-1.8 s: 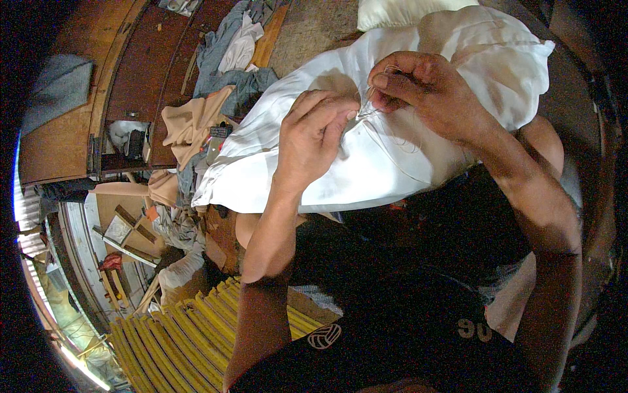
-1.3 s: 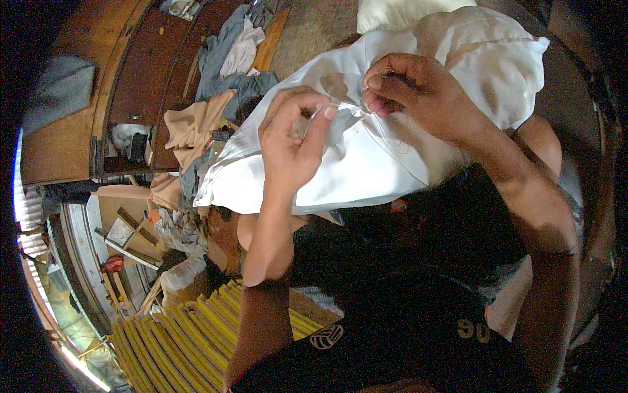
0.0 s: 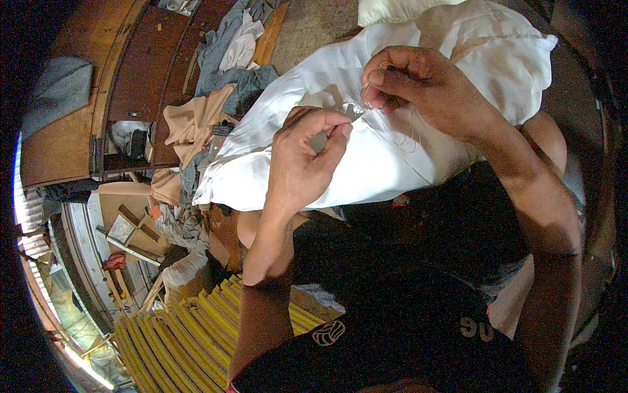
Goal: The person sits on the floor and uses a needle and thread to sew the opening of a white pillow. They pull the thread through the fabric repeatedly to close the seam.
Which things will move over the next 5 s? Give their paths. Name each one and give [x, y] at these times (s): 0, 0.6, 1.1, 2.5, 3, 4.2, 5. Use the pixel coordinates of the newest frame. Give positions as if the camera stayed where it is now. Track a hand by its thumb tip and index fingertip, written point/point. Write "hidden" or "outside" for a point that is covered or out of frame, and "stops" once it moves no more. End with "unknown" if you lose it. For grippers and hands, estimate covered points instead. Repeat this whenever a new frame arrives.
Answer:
white satin pillow: [383, 130] [383, 131] [385, 133] [370, 125] [370, 120] [365, 121] [346, 131]
sewing needle with thread: [364, 110] [368, 104] [362, 106] [220, 269] [262, 286] [258, 265] [246, 286]
left hand: [344, 131]/[343, 123] [350, 129]/[351, 121] [352, 126]/[351, 116] [193, 250]/[194, 247] [245, 282]/[248, 279] [235, 260]/[243, 262] [223, 288]/[226, 271]
right hand: [372, 78]/[372, 91] [374, 84]/[373, 90] [372, 86]/[366, 95] [401, 46]/[378, 43] [387, 85]/[370, 78] [407, 57]/[398, 42] [381, 138]/[368, 120]

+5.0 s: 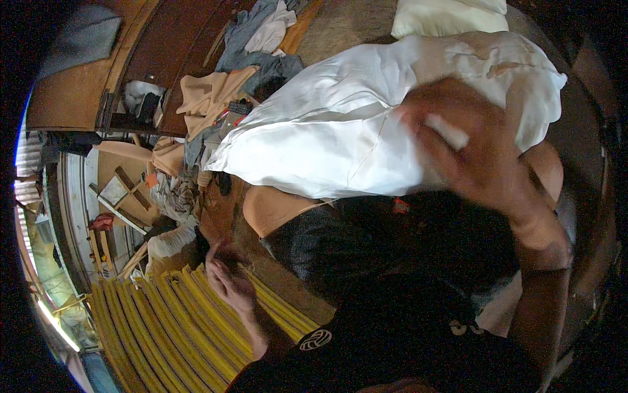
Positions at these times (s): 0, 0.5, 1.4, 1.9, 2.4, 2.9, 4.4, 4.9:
sewing needle with thread: [240, 265] [341, 225] [487, 64] [398, 84] [386, 93] [386, 96] [387, 101] [389, 101]
left hand: [217, 263]/[222, 246] [306, 260]/[269, 155] [357, 100]/[360, 88] [360, 105]/[370, 96] [365, 109]/[366, 102] [363, 107]/[365, 102] [366, 124]/[362, 117] [366, 122]/[364, 115]
right hand: [418, 136]/[409, 117] [361, 230]/[354, 215] [518, 28]/[488, 15] [418, 73]/[408, 70] [409, 85]/[402, 85] [407, 88]/[399, 86] [403, 85]/[391, 88] [404, 82]/[391, 88]

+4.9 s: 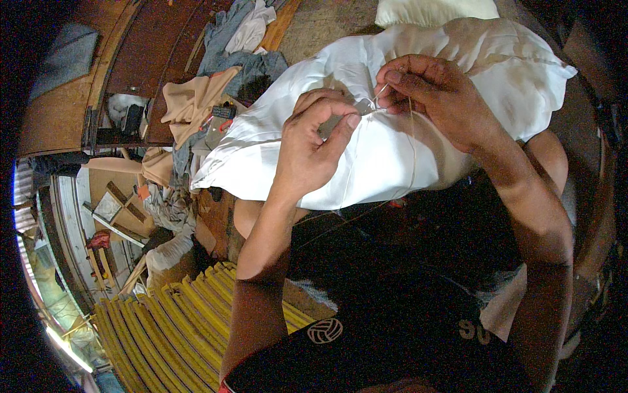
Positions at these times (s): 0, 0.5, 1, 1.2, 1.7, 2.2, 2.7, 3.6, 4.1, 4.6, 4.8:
white satin pillow: [387, 126] [387, 123] [385, 128] [388, 127] [390, 124] [379, 119] [364, 123] [395, 97] [391, 116] [378, 118] [375, 113]
sewing needle with thread: [378, 96] [371, 103] [367, 103] [362, 104] [336, 143] [217, 260] [237, 286] hidden hidden [216, 264] [205, 282]
left hand: [354, 120]/[351, 113] [355, 115]/[353, 110] [359, 110]/[356, 109] [354, 114]/[350, 103] [320, 154]/[311, 145] [190, 256]/[191, 253] [224, 272]/[222, 271] [336, 172]/[336, 153] [195, 238]/[189, 229] [207, 264]/[206, 259] [188, 277]/[178, 262]
right hand: [393, 74]/[379, 82] [390, 72]/[377, 79] [383, 83]/[370, 89] [384, 84]/[371, 87] [386, 82]/[380, 82] [391, 73]/[379, 80] [401, 65]/[390, 70] [355, 81]/[359, 73] [379, 85]/[387, 79] [410, 80]/[412, 72] [410, 70]/[402, 57]

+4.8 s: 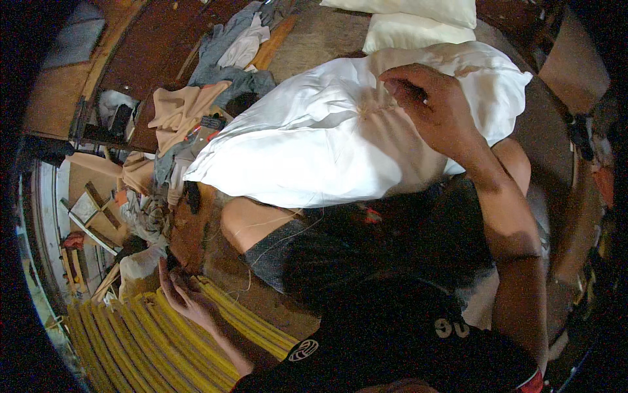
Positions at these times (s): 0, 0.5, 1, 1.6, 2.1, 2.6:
sewing needle with thread: [186, 283] [337, 236] [346, 135] [339, 136] [337, 149] [345, 148]
left hand: [170, 276]/[160, 261] [335, 250]/[284, 202] [346, 141]/[339, 136] [335, 144]/[331, 142] [327, 157]/[326, 153] [339, 158]/[339, 152]
right hand: [394, 88]/[388, 78] [344, 243]/[328, 233] [381, 109]/[363, 94] [439, 59]/[439, 54] [389, 107]/[397, 103] [389, 87]/[394, 85]

